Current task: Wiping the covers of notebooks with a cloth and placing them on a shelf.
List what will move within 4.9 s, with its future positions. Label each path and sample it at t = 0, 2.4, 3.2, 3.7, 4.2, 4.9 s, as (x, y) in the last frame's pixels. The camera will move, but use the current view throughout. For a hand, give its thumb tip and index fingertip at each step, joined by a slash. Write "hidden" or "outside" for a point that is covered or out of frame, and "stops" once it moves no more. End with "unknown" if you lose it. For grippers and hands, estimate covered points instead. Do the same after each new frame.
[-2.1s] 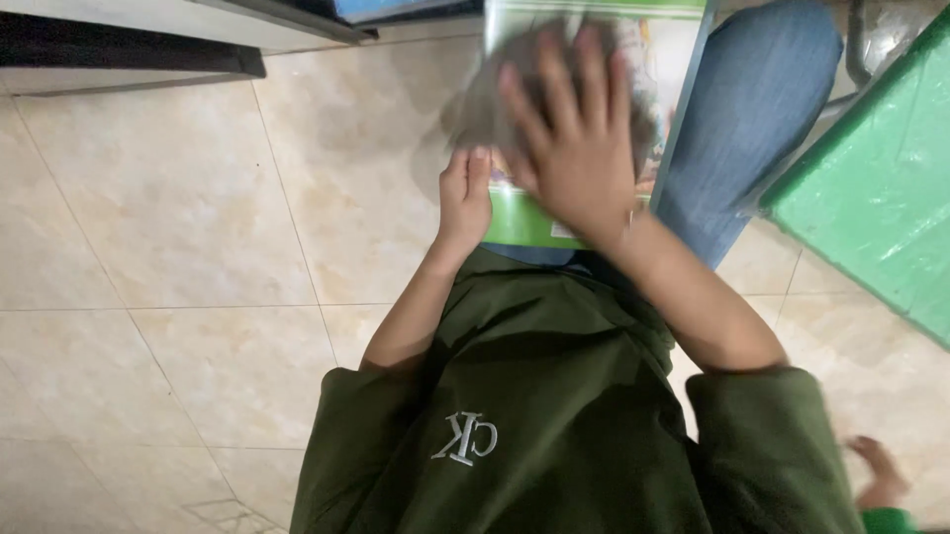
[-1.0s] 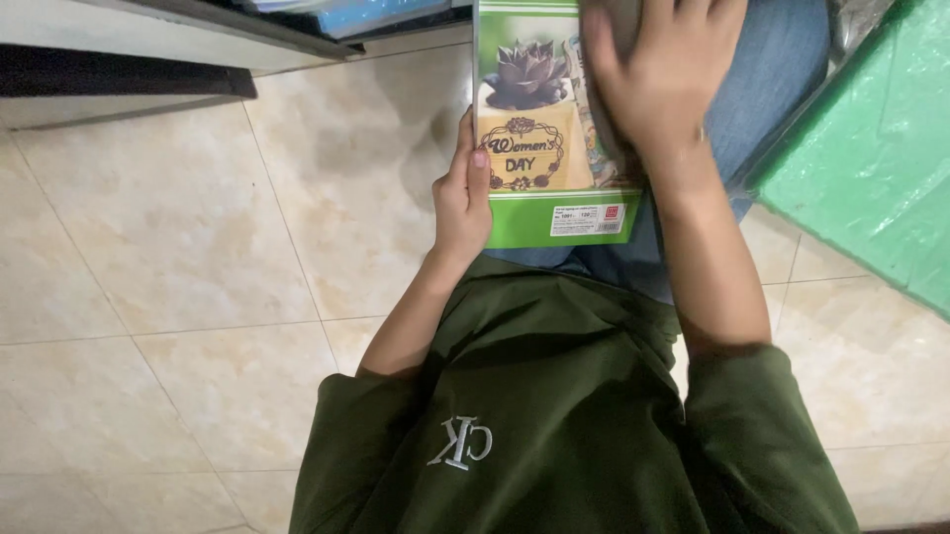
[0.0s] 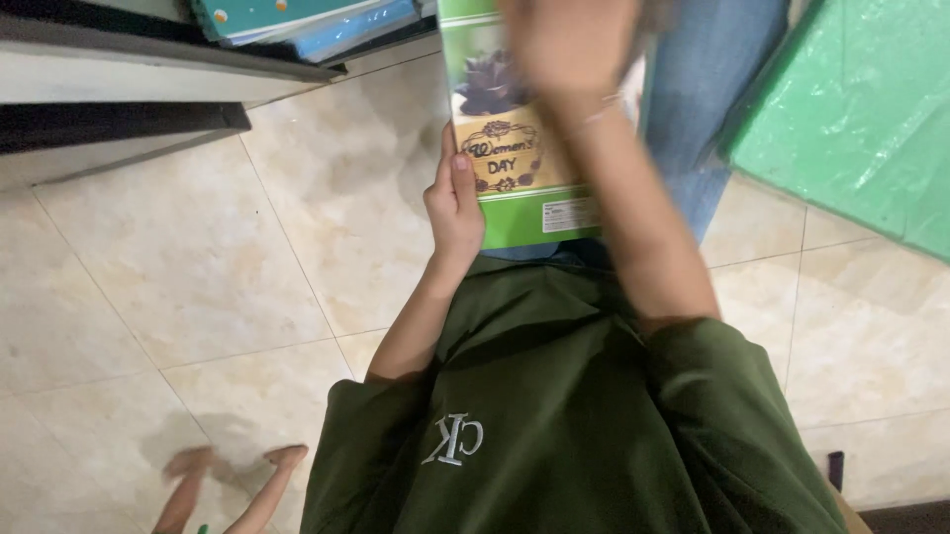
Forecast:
green notebook with photo cover: (540, 107) (585, 87) (561, 81) (558, 66) (550, 74) (563, 82)
grey-brown cloth: (572, 30) hidden hidden (535, 152) (509, 36) (627, 63)
left hand: (463, 157)/(456, 118) (523, 49)/(499, 60) (463, 140)/(394, 55) (420, 152)/(388, 47) (433, 164)/(401, 51) (500, 78)/(453, 33)

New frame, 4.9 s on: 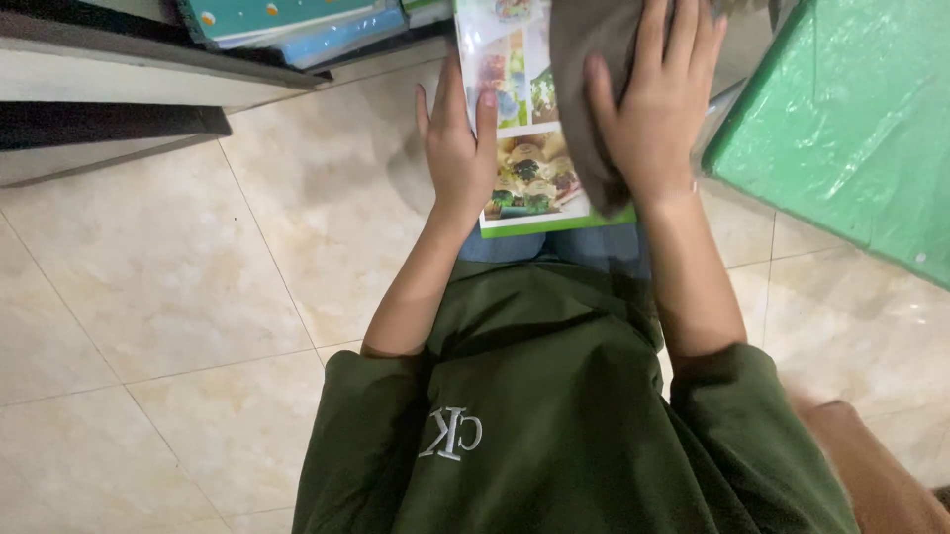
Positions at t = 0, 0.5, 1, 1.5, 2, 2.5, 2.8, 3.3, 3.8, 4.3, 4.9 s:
green notebook with photo cover: (549, 98) (573, 85) (553, 95) (552, 97) (551, 100) (533, 106) (532, 111) (620, 119) (507, 16) outside (493, 15)
grey-brown cloth: (609, 82) (602, 112) (596, 141) (590, 168) (548, 176) (679, 191) (861, 141) (902, 149) stops
left hand: (489, 92)/(443, 48) (488, 93)/(465, 54) (487, 92)/(468, 50) (507, 89)/(491, 42) (488, 95)/(481, 55) (531, 110)/(503, 66) (519, 111)/(499, 73) (601, 89)/(591, 38) (475, 66)/(446, 10) outside outside

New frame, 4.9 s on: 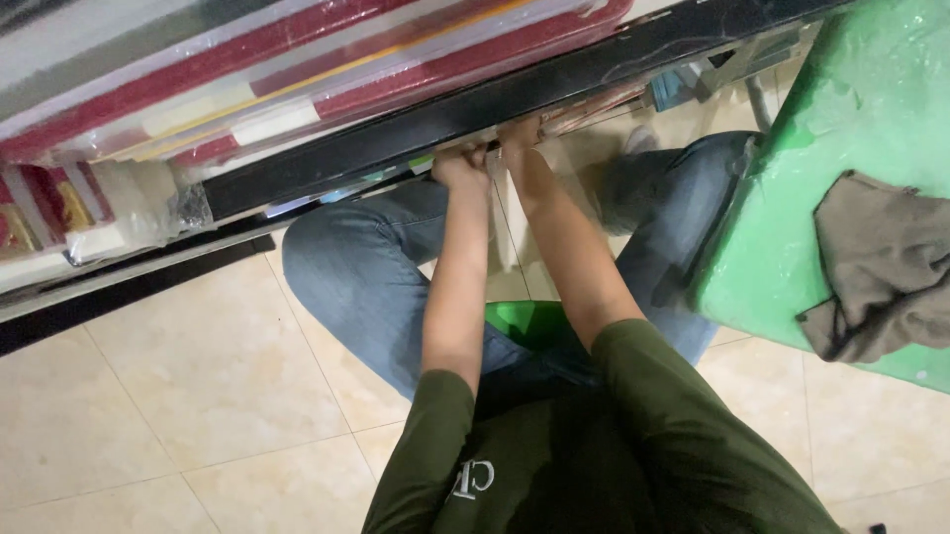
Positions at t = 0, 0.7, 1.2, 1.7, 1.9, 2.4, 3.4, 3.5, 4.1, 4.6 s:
green notebook with photo cover: (478, 138) (494, 119) (493, 119) (485, 105) (446, 150) stops
left hand: (443, 138)/(447, 139) (439, 129)/(446, 120) (458, 146)/(464, 124) (465, 154)/(468, 104) (462, 137)/(459, 99) (258, 160)/(249, 157) (439, 173)/(417, 145) (510, 194)/(491, 150) unknown
right hand: (487, 94)/(489, 79) (517, 128)/(510, 132) (518, 140)/(521, 135) (500, 135)/(505, 128) (485, 125)/(491, 114) (378, 150)/(376, 140) (514, 143)/(527, 110) (575, 176)/(598, 134) outside outside

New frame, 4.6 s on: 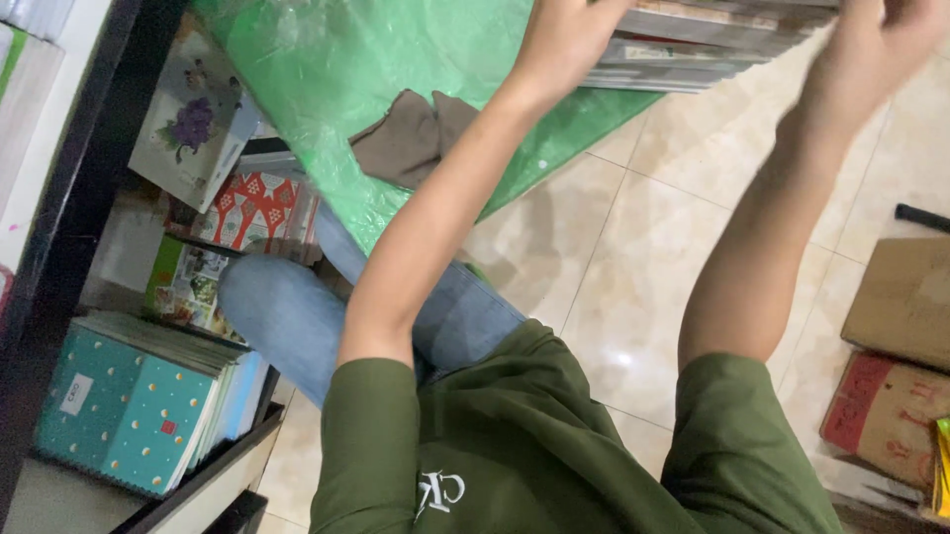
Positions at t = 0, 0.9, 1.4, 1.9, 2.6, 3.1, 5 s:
grey-brown cloth: (413, 139) (413, 139) (413, 139) (401, 175) (333, 415) (238, 375) hidden
pink notebook with red spine: (705, 12) (352, 276) (291, 372) (306, 354) (302, 355) (281, 378) (292, 362)
left hand: outside (350, 387)/(286, 335) (339, 455)/(288, 434) (306, 429)/(302, 410) (304, 444)/(292, 421) (289, 471)/(282, 440) (305, 426)/(292, 421)
right hand: outside (484, 303)/(488, 232) (398, 358)/(373, 333) (374, 190)/(347, 152) (354, 457)/(301, 448) (207, 387)/(213, 356) unknown

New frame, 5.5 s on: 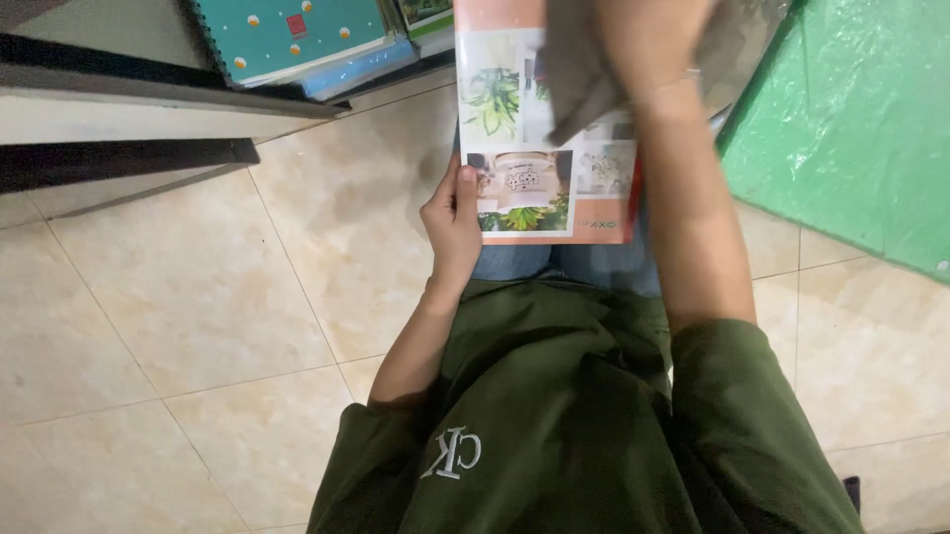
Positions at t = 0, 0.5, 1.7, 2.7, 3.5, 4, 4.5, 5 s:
grey-brown cloth: hidden (513, 48) (617, 198) hidden (618, 237) (748, 222) (598, 184) (597, 19)
pink notebook with red spine: (549, 107) (556, 104) (553, 105) (546, 107) (598, 116) (623, 106) (559, 102) (541, 108)
left hand: (467, 170)/(459, 146) (471, 175)/(478, 170) (462, 162)/(455, 130) (461, 165)/(459, 135) (498, 148)/(526, 141) (474, 81)/(523, 55) (450, 21)/(473, 7) (441, 23)/(471, 24)

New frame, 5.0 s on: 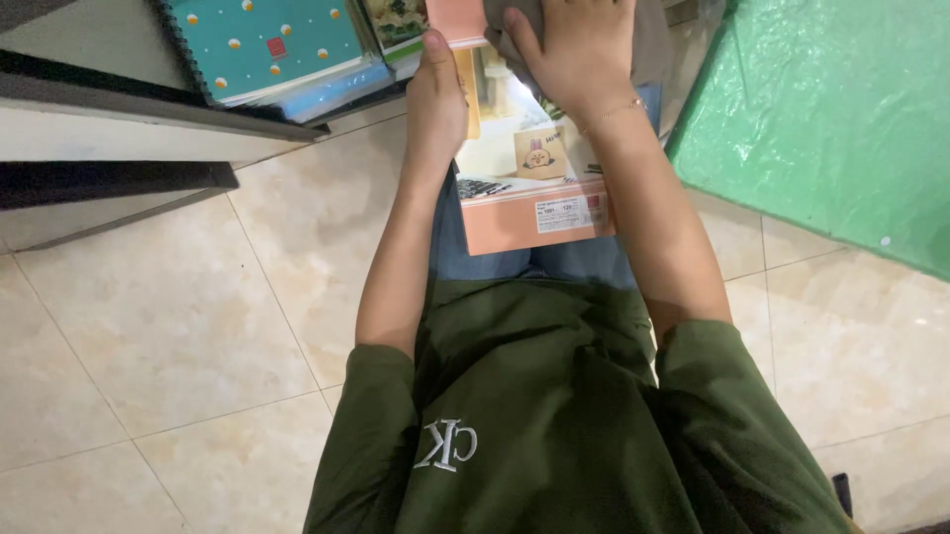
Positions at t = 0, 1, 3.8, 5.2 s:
grey-brown cloth: (576, 37) (530, 116) hidden (589, 148)
pink notebook with red spine: (527, 119) (544, 125) (549, 126) (550, 120)
left hand: (433, 38)/(460, 42) (396, 73)/(450, 37) (422, 75)/(449, 40) (441, 52)/(469, 52)
right hand: (511, 23)/outside (477, 148)/(458, 85) unknown

